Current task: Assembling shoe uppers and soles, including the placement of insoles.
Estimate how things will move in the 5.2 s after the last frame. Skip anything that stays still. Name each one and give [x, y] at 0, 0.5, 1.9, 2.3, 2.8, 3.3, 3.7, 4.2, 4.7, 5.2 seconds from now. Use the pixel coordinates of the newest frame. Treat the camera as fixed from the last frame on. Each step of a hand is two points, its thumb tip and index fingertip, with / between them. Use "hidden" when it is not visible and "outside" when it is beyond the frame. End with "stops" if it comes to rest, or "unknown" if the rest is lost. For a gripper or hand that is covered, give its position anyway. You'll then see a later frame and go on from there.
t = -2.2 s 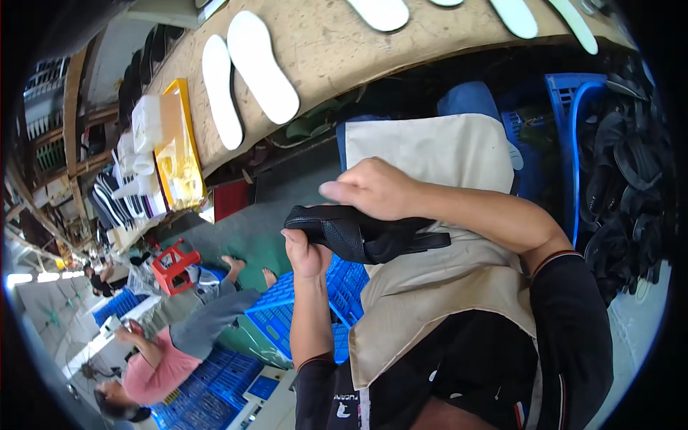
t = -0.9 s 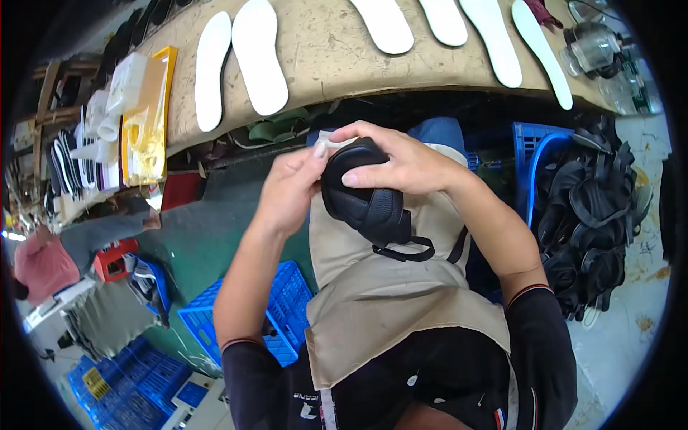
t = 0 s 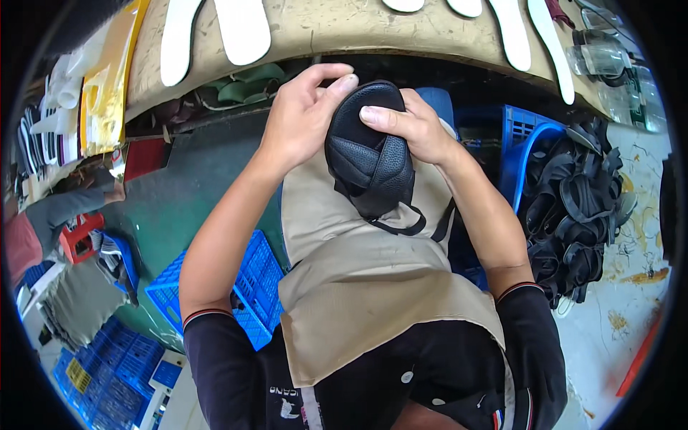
black cross-strap sandal: [371, 148] [380, 148] [411, 158] [427, 163] [420, 164] [427, 168] [423, 163] [437, 169] [425, 162] [386, 144]
left hand: [346, 79]/[353, 91] [358, 74]/[370, 76] [372, 154]/[378, 144] [396, 158]/[399, 154] [390, 139]/[394, 140] [394, 144]/[400, 146] [400, 130]/[406, 134] [406, 147]/[409, 153] [406, 118]/[412, 125] [357, 69]/[370, 87]
right hand: [368, 115]/[358, 123] [381, 102]/[367, 110] [445, 106]/[418, 110] [461, 114]/[435, 115] [457, 111]/[431, 113] [459, 119]/[435, 121] [459, 115]/[431, 114] [470, 128]/[439, 129] [454, 121]/[431, 115] [390, 104]/[378, 118]

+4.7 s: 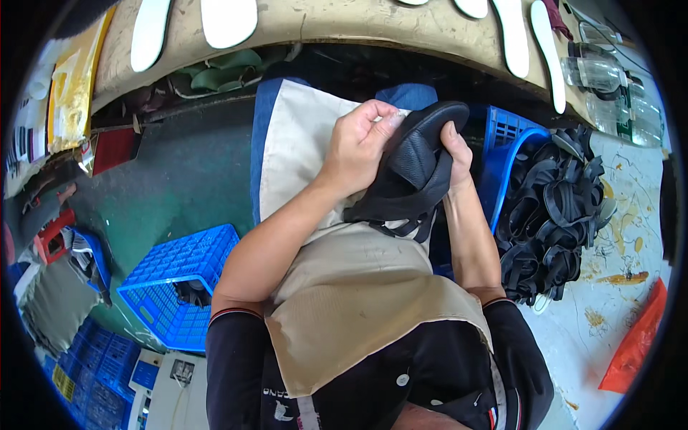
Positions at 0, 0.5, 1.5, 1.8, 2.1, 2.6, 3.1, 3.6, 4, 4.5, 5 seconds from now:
black cross-strap sandal: [412, 167] [374, 149] [344, 145] [299, 138] [303, 146] [291, 161] [293, 156] [334, 184] [335, 183] [342, 80] [322, 187]
left hand: [393, 119]/[399, 126] [343, 65]/[356, 85] [286, 68]/[299, 87] [235, 80]/[276, 79] [232, 85]/[273, 86] [222, 121]/[258, 114] [223, 131]/[259, 122] [256, 148]/[300, 132] [309, 173]/[297, 179] [225, 166]/[232, 128] [262, 121]/[275, 109]
right hand: [443, 122]/[418, 116] [380, 106]/[364, 120] [363, 87]/[361, 104] [396, 63]/[357, 59] [300, 54]/[300, 93] [334, 139]/[315, 155] [327, 176]/[324, 151] [343, 160]/[290, 114] [339, 140]/[301, 109] [469, 43]/[421, 42] [319, 120]/[334, 145]

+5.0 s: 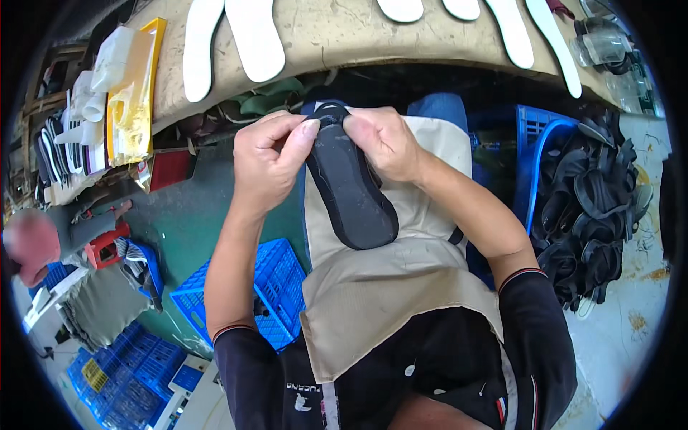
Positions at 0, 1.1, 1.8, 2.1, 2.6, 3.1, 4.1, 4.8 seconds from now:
black cross-strap sandal: [349, 181] [387, 153] [240, 182] [280, 197] [327, 200] [323, 200] [165, 8] [169, 12]
left hand: [301, 130]/[312, 122] [376, 209]/[350, 156] [197, 197]/[234, 155] [267, 191]/[299, 170] [316, 192]/[361, 191] [324, 200]/[369, 198] [161, 30]/[152, 29] [131, 54]/[128, 39]
right hand: [344, 128]/[360, 148] [426, 98]/[417, 114] [356, 266]/[341, 228] [331, 172]/[317, 77] [333, 112]/[312, 100] [346, 94]/[322, 95] [400, 9]/[385, 11] unknown

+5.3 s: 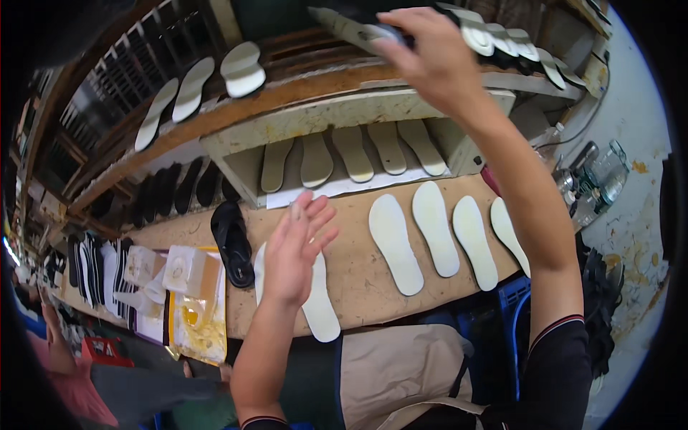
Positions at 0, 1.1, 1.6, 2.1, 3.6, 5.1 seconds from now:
black sandal upper with white marked underside: [360, 31] [395, 377] [304, 368] [384, 360] [390, 374] [401, 349]
black sole with white top: [353, 153] [360, 149] [452, 371] [470, 368] [410, 374] [450, 363]
left hand: [299, 215]/[312, 197] [386, 381]/[379, 369] [278, 371]/[273, 354] [330, 358]/[340, 339] [371, 364]/[385, 353] [362, 375]/[373, 360]
right hand: [378, 46]/[386, 15] [353, 176]/[363, 172] [504, 366]/[493, 355] [484, 391]/[473, 367] [423, 371]/[420, 367] [463, 358]/[439, 352]

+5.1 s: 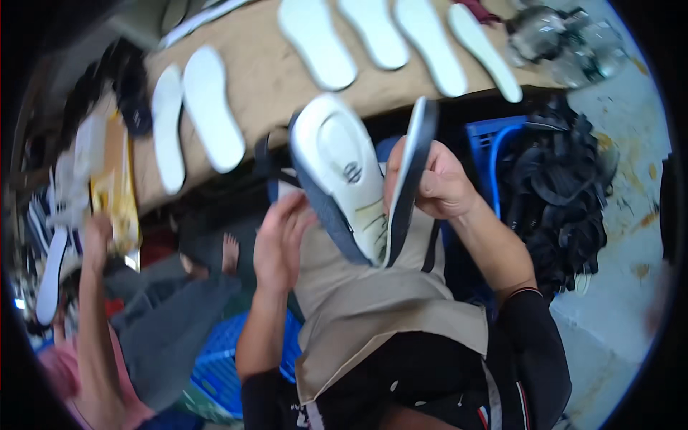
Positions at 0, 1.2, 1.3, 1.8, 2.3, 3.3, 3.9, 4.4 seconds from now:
black sandal upper with white marked underside: [335, 177] [312, 230] [312, 231] [317, 247] [327, 226] [361, 197] [359, 199] [363, 215]
black sole with white top: [409, 181] [326, 214] [328, 216] [330, 233] [347, 212] [383, 197] [336, 195] [341, 215]
left hand: [278, 219]/[295, 196] [255, 190]/[282, 181] [255, 191]/[285, 183] [239, 211]/[260, 204] [318, 205]/[327, 201] [364, 216]/[355, 187] [332, 189]/[329, 169] [337, 204]/[336, 184]
right hand: [431, 179]/[389, 170] [338, 225]/[320, 179] [338, 224]/[320, 176] [343, 240]/[327, 185] [348, 218]/[335, 171] [379, 228]/[384, 157] [438, 176]/[418, 163] [370, 182]/[357, 178]

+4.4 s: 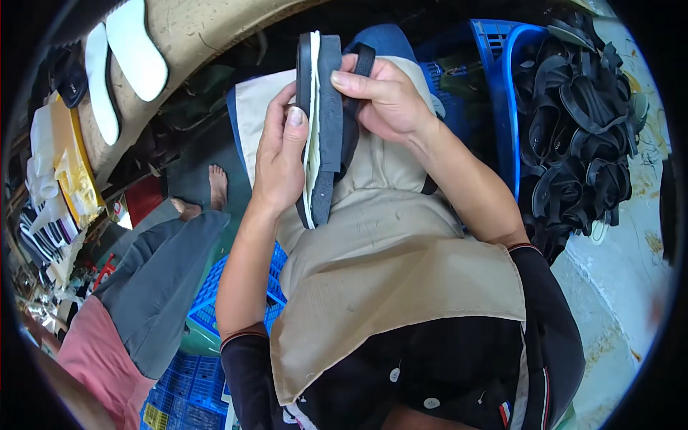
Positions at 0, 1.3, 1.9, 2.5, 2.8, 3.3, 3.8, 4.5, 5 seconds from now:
black sandal upper with white marked underside: [335, 124] [262, 94] [300, 121] [341, 107] [338, 103] [320, 113] [336, 105] [383, 101] [409, 117]
black sole with white top: [305, 127] [207, 91] [251, 49] hidden hidden hidden hidden hidden hidden
left hand: [297, 113]/[299, 89] [219, 94]/[248, 58] [264, 93]/[227, 55] [261, 50]/[290, 56] [267, 33]/[295, 35] [250, 52]/[271, 50] [266, 30]/[287, 44] [347, 46]/[344, 89] [359, 126]/[367, 127]
right hand: [338, 78]/[322, 76] [336, 100]/[321, 66] [303, 62]/[280, 33] [329, 15]/[346, 49] [320, 12]/[339, 41] [277, 22]/[324, 60] [313, 22]/[324, 62] [368, 68]/[376, 66] [431, 79]/[417, 83]

